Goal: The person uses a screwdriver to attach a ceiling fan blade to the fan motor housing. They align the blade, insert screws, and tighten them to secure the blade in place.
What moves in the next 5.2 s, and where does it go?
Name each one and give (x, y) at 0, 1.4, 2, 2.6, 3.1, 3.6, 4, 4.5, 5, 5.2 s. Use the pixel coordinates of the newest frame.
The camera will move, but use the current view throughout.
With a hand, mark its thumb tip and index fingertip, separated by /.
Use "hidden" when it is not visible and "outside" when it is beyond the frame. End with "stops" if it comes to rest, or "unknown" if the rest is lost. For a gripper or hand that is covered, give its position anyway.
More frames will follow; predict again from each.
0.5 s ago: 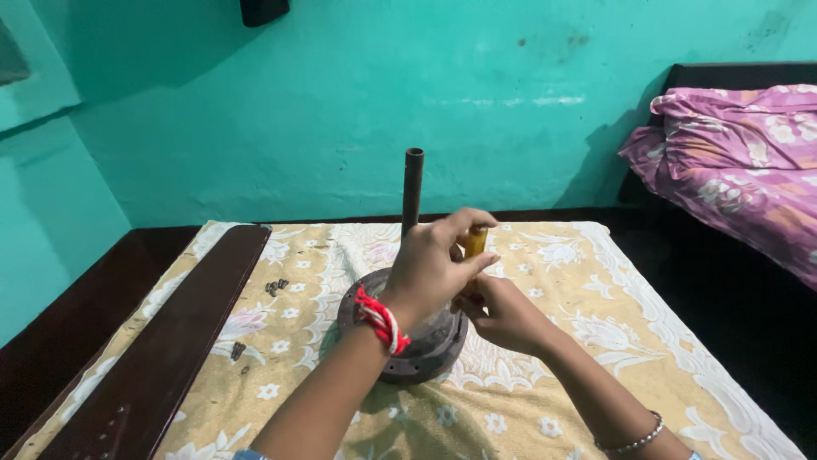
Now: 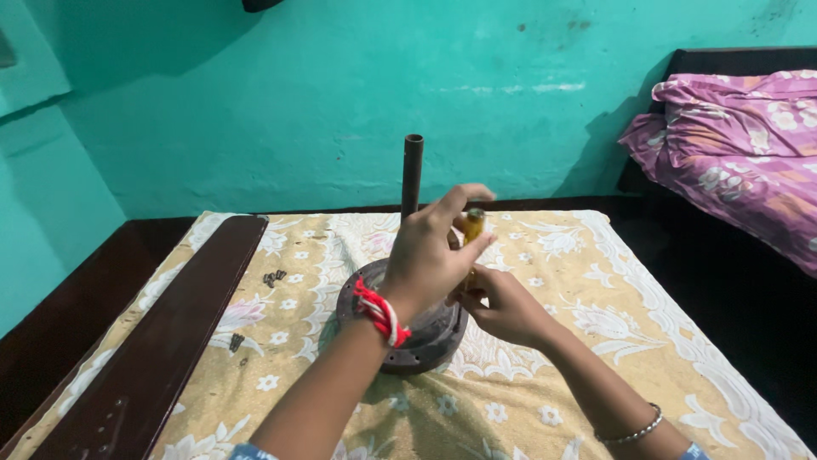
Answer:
left hand: (489, 235)/(484, 199) (488, 233)/(484, 209) (500, 248)/(492, 219) (492, 239)/(476, 214) (483, 236)/(472, 208) (482, 236)/(471, 205) (485, 235)/(477, 200) (486, 238)/(486, 199) (480, 241)/(485, 206) (482, 246)/(485, 214)
right hand: (461, 297)/(449, 288) (461, 295)/(457, 292) (470, 288)/(471, 285) (464, 288)/(458, 278) stops

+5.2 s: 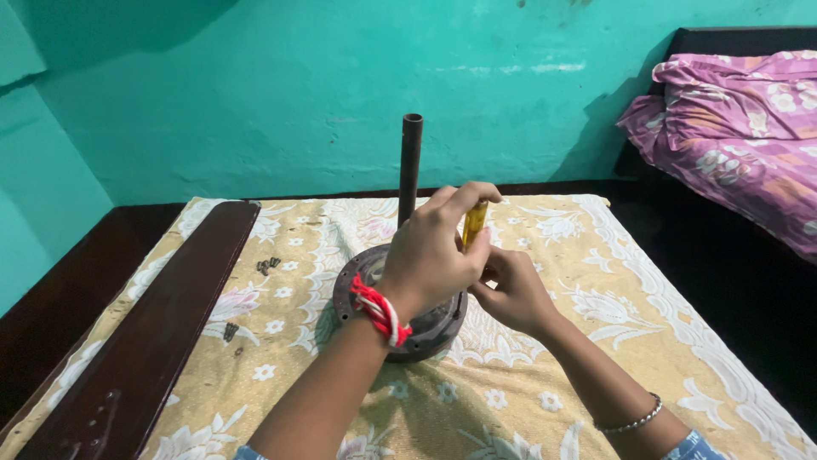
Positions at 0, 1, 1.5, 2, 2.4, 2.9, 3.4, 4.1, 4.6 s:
yellow-handled screwdriver: (472, 230) (470, 221) (469, 230) (466, 229) (467, 227) (467, 219) (469, 225) (478, 223) (486, 220)
left hand: (488, 231)/(492, 198) (488, 224)/(488, 182) (492, 235)/(489, 195) (500, 221)/(488, 201) (495, 225)/(490, 191) (487, 217)/(495, 178) (496, 214)/(491, 193) (497, 220)/(498, 181) (502, 220)/(510, 181)

